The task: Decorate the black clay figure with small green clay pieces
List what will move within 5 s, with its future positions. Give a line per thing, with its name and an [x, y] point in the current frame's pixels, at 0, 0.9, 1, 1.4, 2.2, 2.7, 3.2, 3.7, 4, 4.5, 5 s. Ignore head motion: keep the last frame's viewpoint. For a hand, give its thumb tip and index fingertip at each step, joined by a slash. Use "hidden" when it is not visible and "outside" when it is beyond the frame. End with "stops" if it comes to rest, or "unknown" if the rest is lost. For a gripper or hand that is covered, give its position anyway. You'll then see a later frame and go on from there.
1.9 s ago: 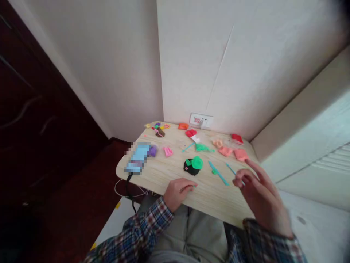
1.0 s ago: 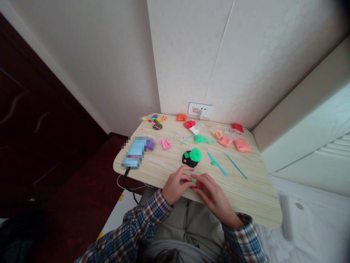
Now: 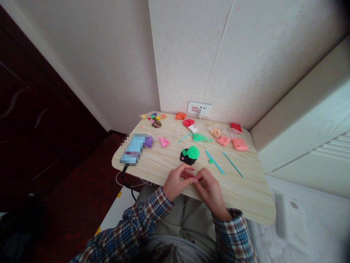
left hand: [198, 180]/[194, 170] [189, 189]/[191, 184] [188, 200]/[191, 185] [193, 209]/[193, 180] [187, 191]/[195, 183] [188, 191]/[196, 183] [184, 187]/[193, 181] [181, 185]/[192, 180] stops
right hand: [193, 178]/[198, 184] [199, 175]/[200, 174] [200, 174]/[200, 174] [201, 174]/[200, 174] [212, 174]/[217, 160] [206, 182]/[200, 177] [205, 181]/[200, 177] [310, 179]/[342, 177] [220, 174]/[215, 173] [219, 181]/[214, 180] [258, 178]/[259, 173]

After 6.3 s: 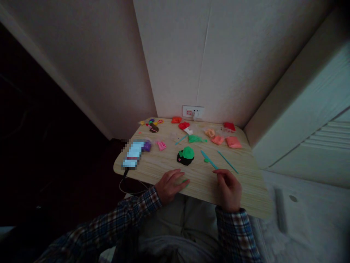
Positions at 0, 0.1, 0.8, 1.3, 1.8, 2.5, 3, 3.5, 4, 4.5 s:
left hand: [179, 186]/[190, 182] [179, 186]/[190, 182] [176, 187]/[188, 179] [176, 185]/[189, 182] [175, 193]/[192, 185] [181, 194]/[189, 177] [188, 184]/[186, 179] [190, 188]/[186, 186] [190, 189]/[188, 186] [193, 192]/[190, 184]

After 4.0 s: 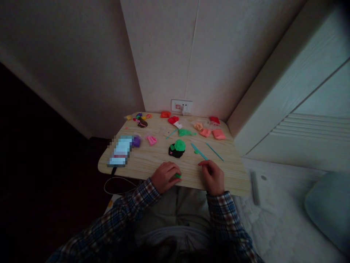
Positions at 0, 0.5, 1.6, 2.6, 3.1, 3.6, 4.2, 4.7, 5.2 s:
left hand: [182, 180]/[180, 177] [185, 182]/[181, 175] [174, 152]/[174, 148] [174, 152]/[176, 143] [173, 151]/[176, 143] [173, 151]/[176, 143] [173, 151]/[174, 144] [173, 154]/[172, 148] [180, 152]/[179, 145]

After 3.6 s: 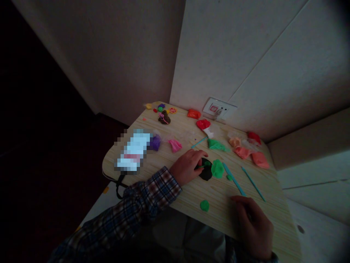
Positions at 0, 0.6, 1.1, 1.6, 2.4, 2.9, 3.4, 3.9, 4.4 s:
black clay figure with green top: [209, 169] [209, 169] [207, 168] [208, 168] [208, 167] [207, 168] [205, 159] [208, 162] [207, 163]
left hand: [202, 168]/[208, 159] [201, 168]/[206, 160] [200, 171]/[200, 163] [212, 173]/[211, 162] [212, 170]/[212, 164] [210, 170]/[212, 165] [209, 162]/[207, 154] [209, 165]/[214, 148] [206, 208]/[210, 197]

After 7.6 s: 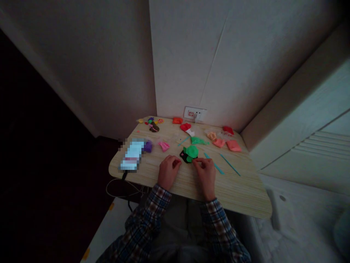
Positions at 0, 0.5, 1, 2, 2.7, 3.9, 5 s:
left hand: [180, 163]/[182, 164] [183, 162]/[183, 161] [182, 163]/[183, 161] [185, 164]/[184, 160] [184, 164]/[185, 160] [186, 169]/[187, 158] [183, 163]/[186, 156]

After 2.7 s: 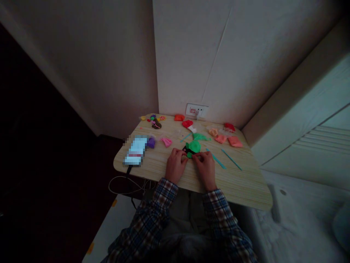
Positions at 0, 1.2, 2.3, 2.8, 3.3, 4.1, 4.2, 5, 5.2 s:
small flat green clay disc: [189, 155] [189, 155] [188, 155] [181, 157] [175, 157] hidden hidden [175, 161] hidden
clear bag of white clay: [192, 129] [192, 129] [192, 129] [192, 129] [192, 129] [181, 161] [181, 166] [193, 171] [188, 168]
left hand: [186, 159]/[187, 155] [189, 164]/[189, 153] [185, 158]/[189, 151] [182, 158]/[182, 158] [177, 158]/[179, 159] [184, 156]/[183, 156] [172, 154]/[180, 159] [183, 164]/[190, 173] [178, 161]/[184, 169]
right hand: [194, 155]/[193, 157] [194, 155]/[194, 157] [192, 156]/[192, 158] [200, 162]/[199, 164] [199, 124]/[201, 125] [191, 154]/[198, 161] [188, 162]/[196, 170] [213, 174]/[204, 185] [201, 173]/[197, 178]

